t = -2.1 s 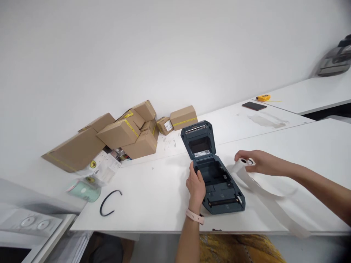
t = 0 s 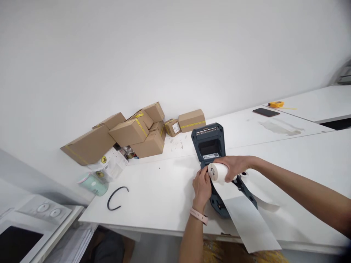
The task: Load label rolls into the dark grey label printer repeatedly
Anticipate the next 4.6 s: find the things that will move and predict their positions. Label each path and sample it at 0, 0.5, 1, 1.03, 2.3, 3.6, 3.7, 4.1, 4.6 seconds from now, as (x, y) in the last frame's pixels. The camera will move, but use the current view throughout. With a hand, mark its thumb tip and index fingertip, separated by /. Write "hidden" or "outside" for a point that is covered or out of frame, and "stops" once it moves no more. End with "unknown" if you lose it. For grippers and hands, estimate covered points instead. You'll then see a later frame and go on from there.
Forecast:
dark grey label printer: (222, 179) (222, 179) (222, 179) (222, 179) (227, 183) stops
left hand: (206, 173)/(209, 167) (206, 172)/(209, 167) (212, 175)/(210, 168) (213, 175)/(210, 168) (239, 222)/(248, 236) (215, 192)/(203, 183) (216, 193)/(204, 184) (212, 198)/(206, 191) (244, 212)/(260, 241)
right hand: (229, 181)/(218, 170) (222, 186)/(214, 174) (220, 182)/(211, 171) (218, 179)/(211, 171) (247, 191)/(235, 183) (245, 194)/(248, 181) (245, 195)/(249, 181) (253, 205)/(250, 188) (279, 231)/(270, 215)

